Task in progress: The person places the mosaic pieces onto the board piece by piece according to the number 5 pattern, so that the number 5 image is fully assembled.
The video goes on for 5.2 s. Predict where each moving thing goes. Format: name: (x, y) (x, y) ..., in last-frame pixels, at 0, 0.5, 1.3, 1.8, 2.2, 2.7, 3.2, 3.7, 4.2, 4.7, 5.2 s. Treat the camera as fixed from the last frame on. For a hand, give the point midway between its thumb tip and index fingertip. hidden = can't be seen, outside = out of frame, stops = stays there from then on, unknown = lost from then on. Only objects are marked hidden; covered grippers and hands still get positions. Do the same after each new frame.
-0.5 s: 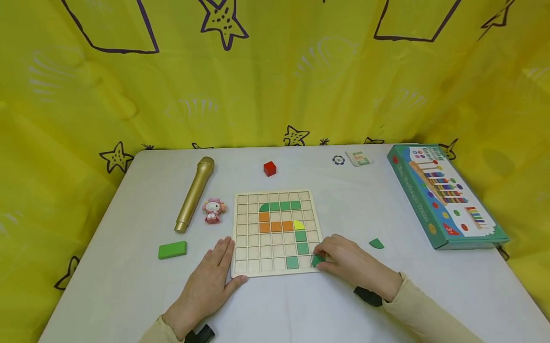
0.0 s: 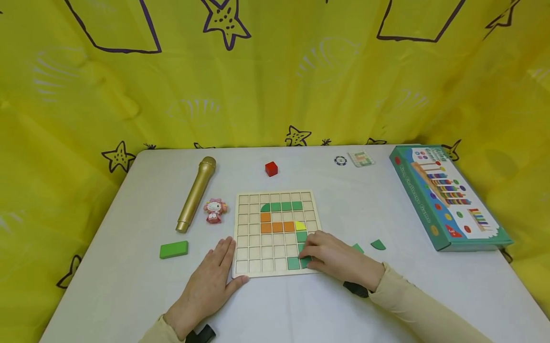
green square mosaic tile: hidden hidden (338, 248) (297, 258) (280, 262) stops
green square mosaic tile: (358, 249) (358, 249) (358, 249) (358, 249) (358, 249) (358, 249) (356, 249) (336, 242) (268, 250) stops
right hand: (307, 264) (306, 263) (343, 252) (302, 261) (285, 269) (307, 257) (358, 251) (339, 246) (274, 257) (271, 258) (366, 237)

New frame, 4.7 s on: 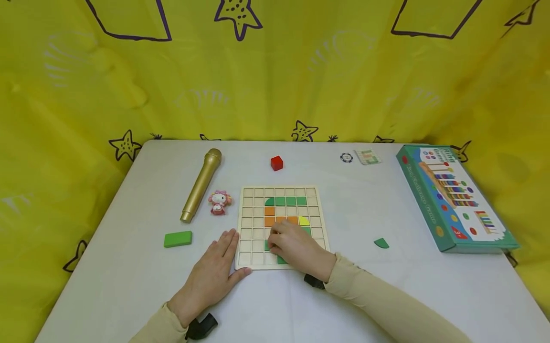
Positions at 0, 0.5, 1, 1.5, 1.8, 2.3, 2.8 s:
green quarter-circle mosaic tile: (382, 243) (381, 241) (381, 239) (378, 237) (366, 235) (274, 259) (269, 257)
right hand: (274, 253) (370, 236) (388, 244) (384, 241) (368, 238) (277, 263) (275, 263)

